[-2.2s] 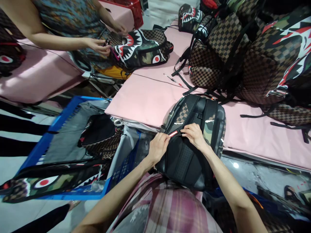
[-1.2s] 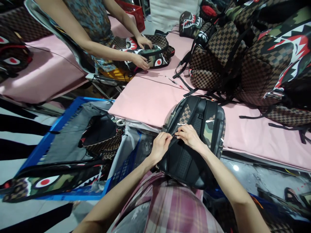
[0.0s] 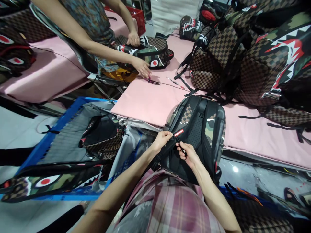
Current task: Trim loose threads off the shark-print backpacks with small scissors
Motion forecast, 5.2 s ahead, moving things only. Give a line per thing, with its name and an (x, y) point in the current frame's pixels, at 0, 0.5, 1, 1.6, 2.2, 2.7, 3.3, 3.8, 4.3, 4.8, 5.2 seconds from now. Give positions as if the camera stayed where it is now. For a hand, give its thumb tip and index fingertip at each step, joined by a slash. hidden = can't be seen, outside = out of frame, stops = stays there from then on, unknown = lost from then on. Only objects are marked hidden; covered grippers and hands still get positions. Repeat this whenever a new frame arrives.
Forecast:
small black thread snips: (180, 146) (179, 144) (180, 144) (184, 148) (179, 154) (165, 156) (163, 157) (165, 155) (163, 154) (163, 152) (176, 149)
left hand: (174, 134)/(173, 138) (174, 135)/(173, 138) (175, 135)/(174, 139) (128, 152)/(126, 151) (138, 154)/(140, 148) (156, 160)/(157, 152) (157, 161)/(158, 153) (157, 160)/(158, 153) (157, 159)/(158, 152) (158, 153)/(160, 154) (153, 151)/(151, 147)
right hand: (180, 142)/(177, 145) (178, 141)/(177, 144) (178, 141)/(178, 143) (184, 148)/(181, 148) (176, 156)/(177, 152) (168, 157)/(167, 154) (167, 157)/(165, 155) (167, 156)/(165, 154) (166, 155)/(163, 152) (165, 154)/(163, 153) (172, 150)/(172, 146)

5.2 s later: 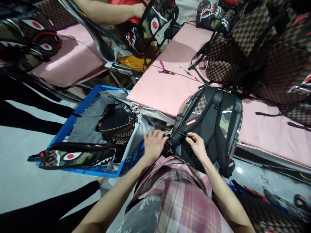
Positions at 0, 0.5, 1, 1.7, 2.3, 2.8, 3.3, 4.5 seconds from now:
small black thread snips: (190, 138) (186, 125) (182, 128) (177, 130) (178, 131) (178, 133) (172, 162) (190, 137)
left hand: (167, 137)/(164, 134) (171, 123)/(171, 126) (169, 120)/(175, 122) (171, 122)/(176, 122) (172, 123)/(176, 126) (172, 124)/(174, 126) (170, 122)/(172, 125) (169, 122)/(171, 123)
right hand: (186, 138)/(185, 135) (184, 128)/(183, 124) (183, 130)/(182, 127) (180, 131)/(178, 128) (181, 133)/(180, 130) (182, 134)/(181, 132) (170, 153)/(167, 153) (183, 135)/(183, 136)

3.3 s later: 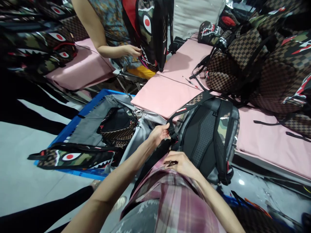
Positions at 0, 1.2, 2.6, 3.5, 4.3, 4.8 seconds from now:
small black thread snips: (171, 163) (189, 140) (178, 139) (184, 141) (180, 142) (186, 140)
right hand: (168, 155)/(165, 155) (182, 138)/(182, 140) (174, 141)/(174, 137) (179, 143)/(181, 137) (182, 144)/(181, 142) (182, 142)/(181, 139)

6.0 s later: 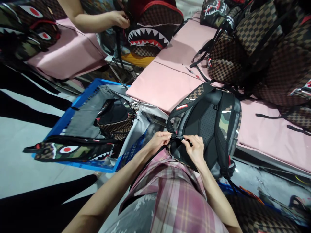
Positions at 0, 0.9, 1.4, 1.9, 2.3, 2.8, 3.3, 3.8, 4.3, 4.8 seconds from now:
small black thread snips: (181, 138) (188, 132) (179, 130) (185, 133) (184, 133) (184, 147) (245, 162) (254, 170) (233, 174) (238, 173)
left hand: (173, 137)/(174, 137) (169, 135)/(166, 138) (171, 141)/(173, 139) (171, 128)/(171, 134) (170, 127)/(169, 133) (164, 126)/(162, 132) (215, 150)/(216, 150) (222, 152)/(220, 155) (226, 168)/(227, 162) (219, 163)/(218, 167)
right hand: (182, 140)/(182, 138) (185, 134)/(186, 132) (171, 132)/(174, 137) (177, 133)/(180, 137) (178, 134)/(177, 137) (184, 146)/(181, 146) (236, 159)/(233, 155) (242, 164)/(236, 162) (222, 175)/(221, 172) (234, 177)/(235, 170)

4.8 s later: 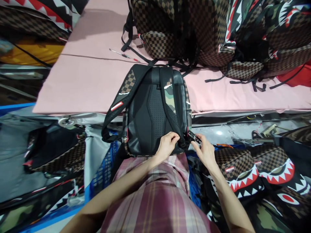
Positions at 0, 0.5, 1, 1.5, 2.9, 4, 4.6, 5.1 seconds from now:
small black thread snips: (195, 138) (191, 137) (194, 137) (190, 136) (192, 134) (192, 131) (172, 141) (197, 127)
left hand: (178, 138)/(179, 141) (178, 139)/(179, 142) (179, 153)/(177, 160) (183, 144)/(182, 147) (178, 131)/(177, 136) (168, 110)/(169, 112) (174, 131)/(168, 131) (167, 120)/(169, 117)
right hand: (192, 142)/(193, 136) (190, 141)/(192, 141) (192, 139)/(192, 136) (184, 137)/(188, 143) (187, 135)/(186, 131) (186, 132)/(188, 137) (177, 139)/(172, 136) (190, 131)/(191, 123)

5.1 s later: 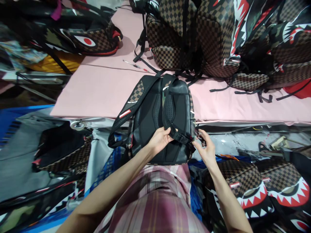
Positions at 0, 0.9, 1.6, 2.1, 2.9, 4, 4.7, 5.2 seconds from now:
small black thread snips: (201, 138) (189, 134) (187, 136) (186, 138) (188, 134) (200, 141) (200, 142) (195, 144)
left hand: (171, 129)/(172, 126) (175, 130)/(177, 129) (174, 130)/(177, 129) (174, 130)/(177, 129) (174, 131)/(175, 130) (175, 132)/(176, 131) (172, 140)/(169, 139) (185, 147)/(181, 150)
right hand: (193, 141)/(195, 133) (190, 136)/(189, 133) (189, 136)/(189, 133) (189, 138)/(188, 134) (193, 136)/(192, 134) (198, 139)/(196, 141) (191, 143)/(191, 144) (187, 143)/(188, 146)

